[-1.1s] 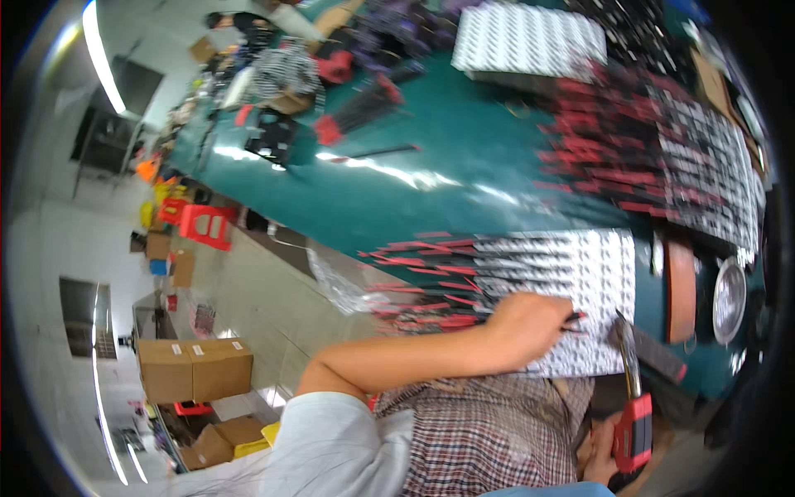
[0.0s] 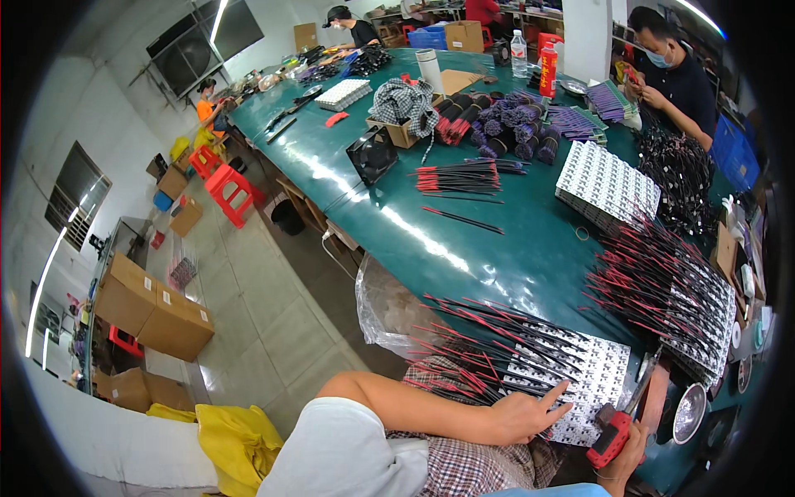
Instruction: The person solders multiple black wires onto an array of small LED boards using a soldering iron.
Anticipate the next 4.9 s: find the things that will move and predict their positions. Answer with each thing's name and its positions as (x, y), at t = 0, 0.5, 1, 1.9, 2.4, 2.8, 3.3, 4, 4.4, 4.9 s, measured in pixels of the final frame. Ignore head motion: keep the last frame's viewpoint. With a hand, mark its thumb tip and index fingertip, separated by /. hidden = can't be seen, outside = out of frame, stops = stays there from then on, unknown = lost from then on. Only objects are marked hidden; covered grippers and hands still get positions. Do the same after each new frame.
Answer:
bundle of black and red wires: hidden hidden hidden (468, 377) (305, 492) outside outside outside outside outside
left hand: (522, 435)/(568, 403) (506, 416)/(557, 384) (511, 413)/(558, 382) (517, 396)/(540, 390) outside outside outside outside outside outside
right hand: (609, 438)/(628, 423) (606, 437)/(622, 426) (606, 432)/(622, 423) (608, 426)/(624, 425) stops

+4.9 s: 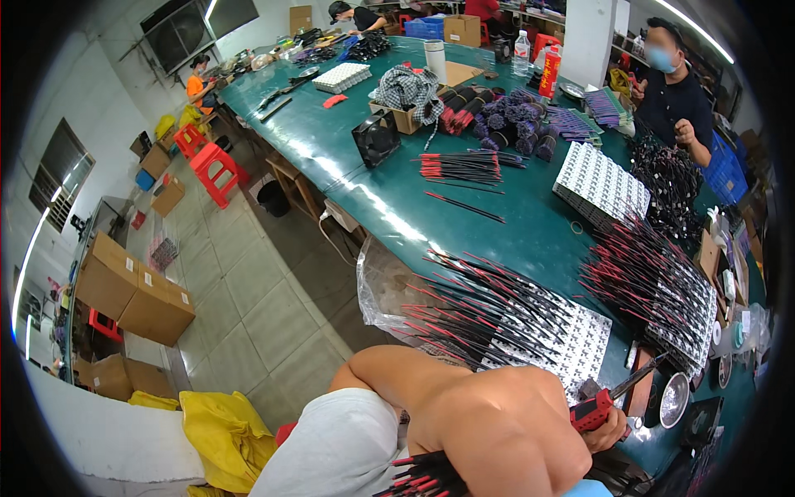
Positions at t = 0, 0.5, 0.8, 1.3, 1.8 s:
red soldering iron: (596, 408) (642, 371) (646, 367) (648, 367) (640, 377)
bundle of black and red wires: (429, 476) (505, 450) (512, 452) (515, 443) (561, 365)
left hand: outside outside outside outside (603, 447)/(604, 444)

